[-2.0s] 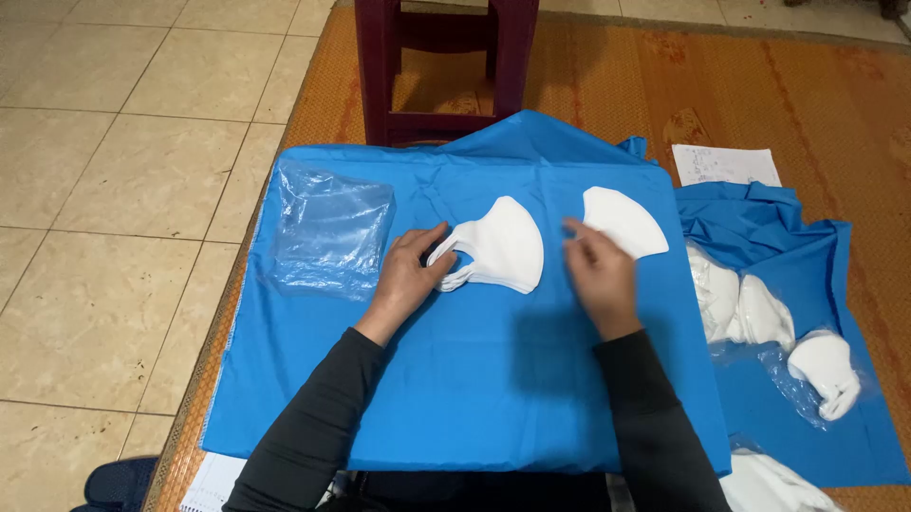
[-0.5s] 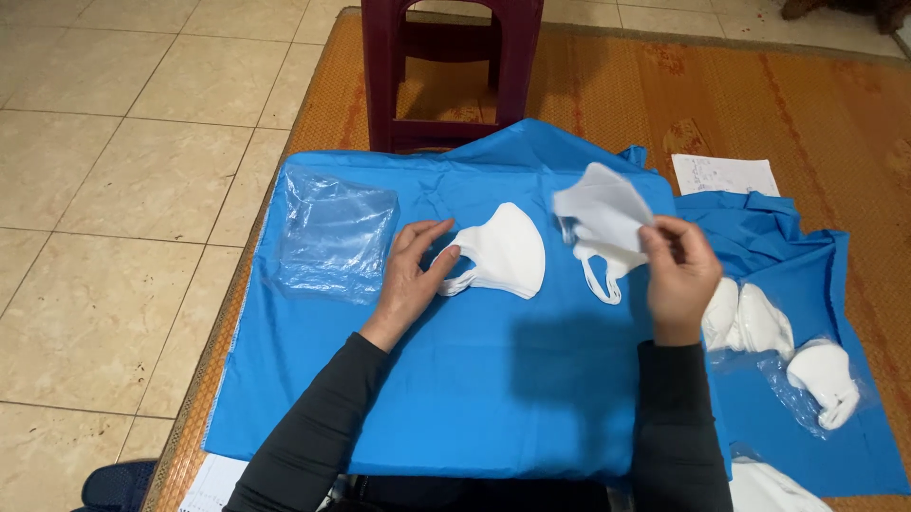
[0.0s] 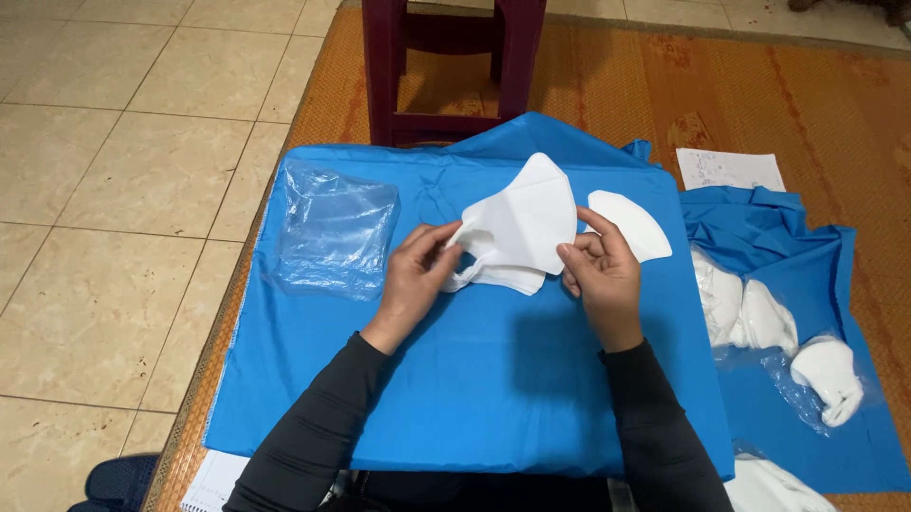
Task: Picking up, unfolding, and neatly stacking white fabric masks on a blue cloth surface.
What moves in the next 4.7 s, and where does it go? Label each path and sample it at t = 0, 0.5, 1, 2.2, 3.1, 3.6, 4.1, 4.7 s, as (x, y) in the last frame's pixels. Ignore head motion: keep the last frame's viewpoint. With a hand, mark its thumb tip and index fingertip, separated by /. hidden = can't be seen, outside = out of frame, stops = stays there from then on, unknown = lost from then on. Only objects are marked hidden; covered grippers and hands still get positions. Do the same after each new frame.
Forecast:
white fabric mask: (524, 220) (509, 237) (506, 244) (506, 249) (506, 249) (506, 249) (506, 249) hidden
white fabric mask: (631, 225) (631, 225) (631, 225) (620, 231) (622, 231) (625, 229) (564, 226) (511, 236)
left hand: (460, 250)/(462, 224) (445, 249)/(453, 232) (466, 257)/(453, 228) (459, 248)/(448, 227) (455, 249)/(447, 227) (456, 250)/(448, 228) (478, 275)/(466, 210) (450, 249)/(454, 227)
right hand: (564, 247)/(576, 212) (550, 252)/(550, 226) (541, 261)/(538, 238) (644, 245)/(675, 219) (650, 245)/(667, 223) (657, 245)/(668, 235) (603, 242)/(609, 230) (553, 253)/(550, 225)

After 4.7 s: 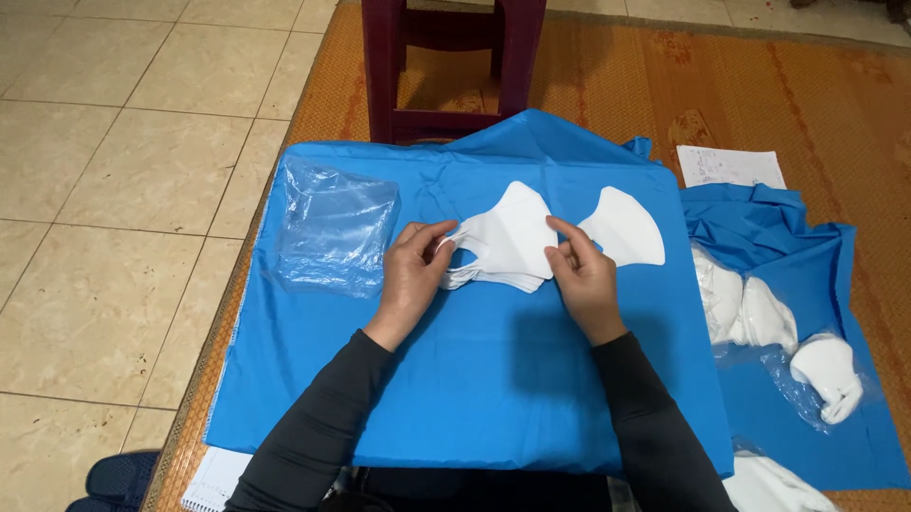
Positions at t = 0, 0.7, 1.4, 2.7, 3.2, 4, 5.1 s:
white fabric mask: (625, 228) (625, 228) (625, 228) (622, 229) (611, 217) (517, 224) (505, 240)
left hand: (450, 246)/(454, 224) (466, 256)/(455, 223) (458, 253)/(453, 219) (457, 244)/(450, 214) (459, 245)/(448, 212) (452, 239)/(451, 211) (447, 254)/(456, 224)
right hand: (553, 250)/(550, 222) (541, 255)/(531, 240) (604, 234)/(604, 218) (660, 241)/(664, 225) (654, 225)/(661, 223) (561, 236)/(570, 207) (543, 251)/(531, 240)

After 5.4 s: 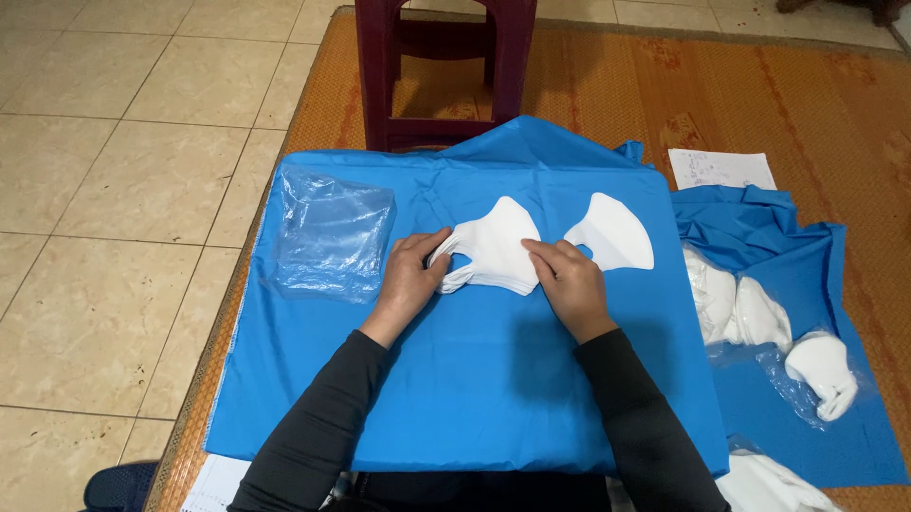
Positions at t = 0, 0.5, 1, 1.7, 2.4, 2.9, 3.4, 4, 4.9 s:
white fabric mask: (613, 233) (607, 230) (607, 229) (554, 216) (504, 238) stops
left hand: (445, 260)/(448, 229) (448, 240)/(439, 215) (442, 244)/(440, 216) (465, 265)/(451, 205) (441, 247)/(445, 223) (456, 257)/(450, 228) (447, 256)/(449, 229) (463, 255)/(452, 220) (470, 264)/(464, 227)
right hand: (536, 256)/(526, 244) (628, 247)/(655, 220) (627, 250)/(651, 220) (595, 231)/(600, 218) (544, 246)/(539, 222) (539, 253)/(525, 238) (572, 238)/(566, 227) (628, 248)/(657, 219) (634, 251)/(642, 243)

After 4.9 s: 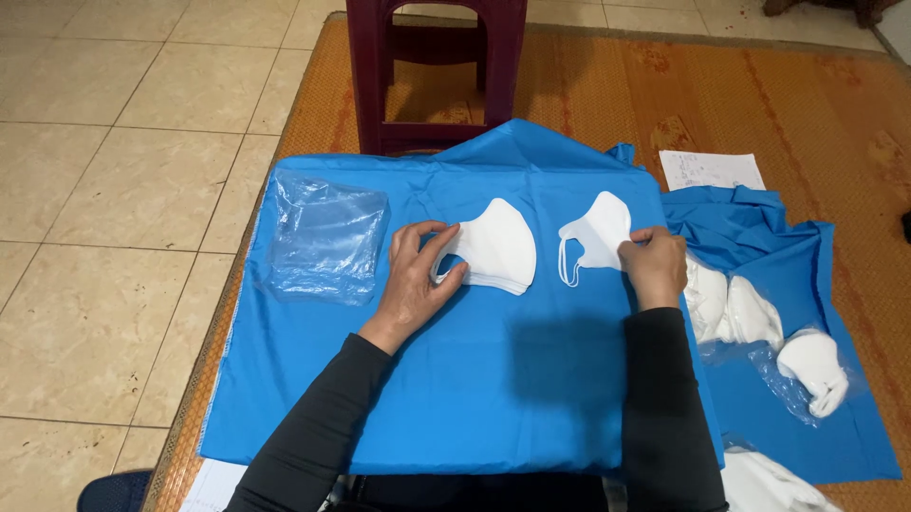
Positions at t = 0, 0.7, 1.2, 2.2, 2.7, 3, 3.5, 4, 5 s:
white fabric mask: (599, 232) (564, 229) (504, 225) (505, 237) hidden hidden hidden hidden hidden
stack of white fabric masks: (495, 249) (495, 249) (495, 249) (503, 243) (502, 252) (495, 257) (507, 254) (506, 256) (518, 252)
left hand: (466, 265)/(460, 228) (456, 264)/(455, 215) (440, 246)/(436, 214) (453, 252)/(437, 219) (500, 228)/(467, 215) (509, 244)/(473, 228) (506, 261)/(483, 219) (492, 283)/(481, 248) (496, 285)/(484, 245)
right hand: (628, 251)/(635, 243) (602, 237)/(608, 197) (548, 243)/(546, 215) (524, 255)/(546, 221) (524, 256)/(545, 222) (523, 257)/(544, 224) (523, 262)/(551, 215) (511, 278)/(522, 217) (506, 290)/(518, 224)

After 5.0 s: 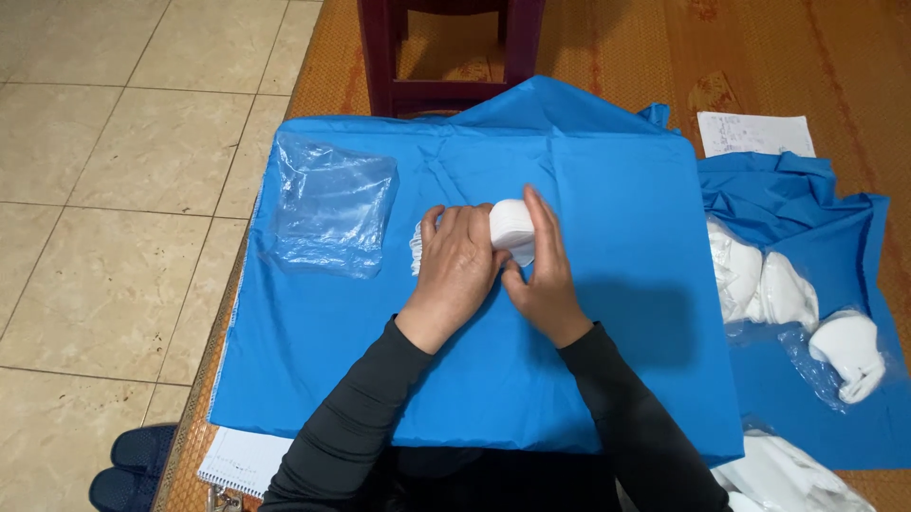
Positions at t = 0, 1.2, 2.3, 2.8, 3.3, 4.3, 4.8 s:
stack of white fabric masks: (510, 230) (486, 269) (476, 300) (474, 278) (474, 268) (483, 257) (478, 253)
clear plastic bag: (332, 206) (332, 206) (462, 178) (489, 187) (485, 186) (491, 178) (489, 178)
left hand: (503, 257)/(491, 215) (396, 296)/(385, 259) (423, 210)/(417, 174) (454, 219)/(449, 196) (455, 208)/(446, 184) (446, 251)/(424, 193) (463, 246)/(455, 226)
right hand: (514, 263)/(527, 193) (508, 273)/(510, 215) (499, 294)/(483, 232) (496, 275)/(495, 216) (494, 260)/(483, 234) (506, 251)/(500, 236) (499, 255)/(489, 232)

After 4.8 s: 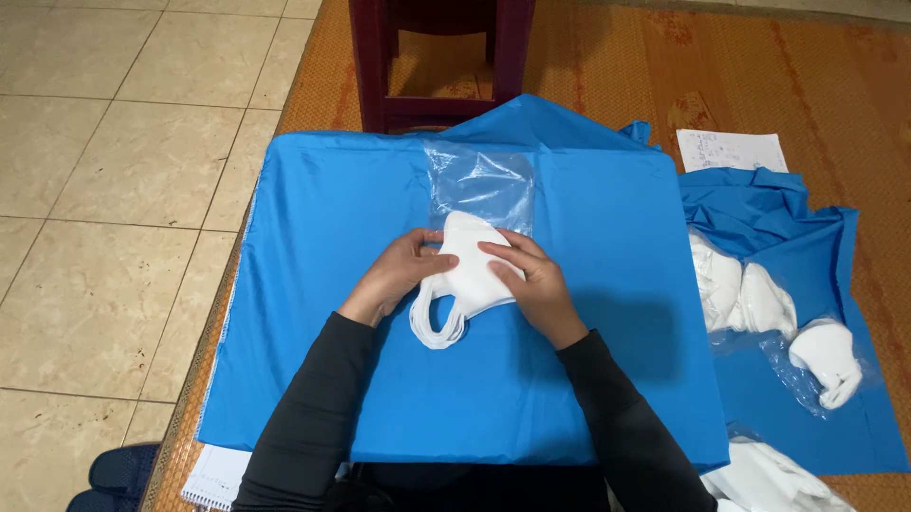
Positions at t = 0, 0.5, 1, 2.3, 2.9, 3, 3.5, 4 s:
stack of white fabric masks: (471, 266) (461, 258) (474, 235) (474, 186) (479, 194) (480, 195) (486, 201) (489, 205)
clear plastic bag: (481, 192) (483, 195) (481, 195) (469, 200) (474, 208) (475, 210) (483, 217) (486, 218)
left hand: (457, 259)/(448, 239) (453, 245)/(444, 240) (431, 240)/(442, 239) (445, 269)/(464, 213) (463, 252)/(453, 201) (458, 252)/(460, 213) (446, 249)/(455, 221) (461, 248)/(469, 250)
right hand: (491, 267)/(482, 244) (497, 273)/(472, 234) (517, 239)/(476, 202) (482, 218)/(447, 171) (501, 248)/(483, 207) (503, 248)/(488, 206) (502, 300)/(481, 274) (536, 285)/(509, 262)

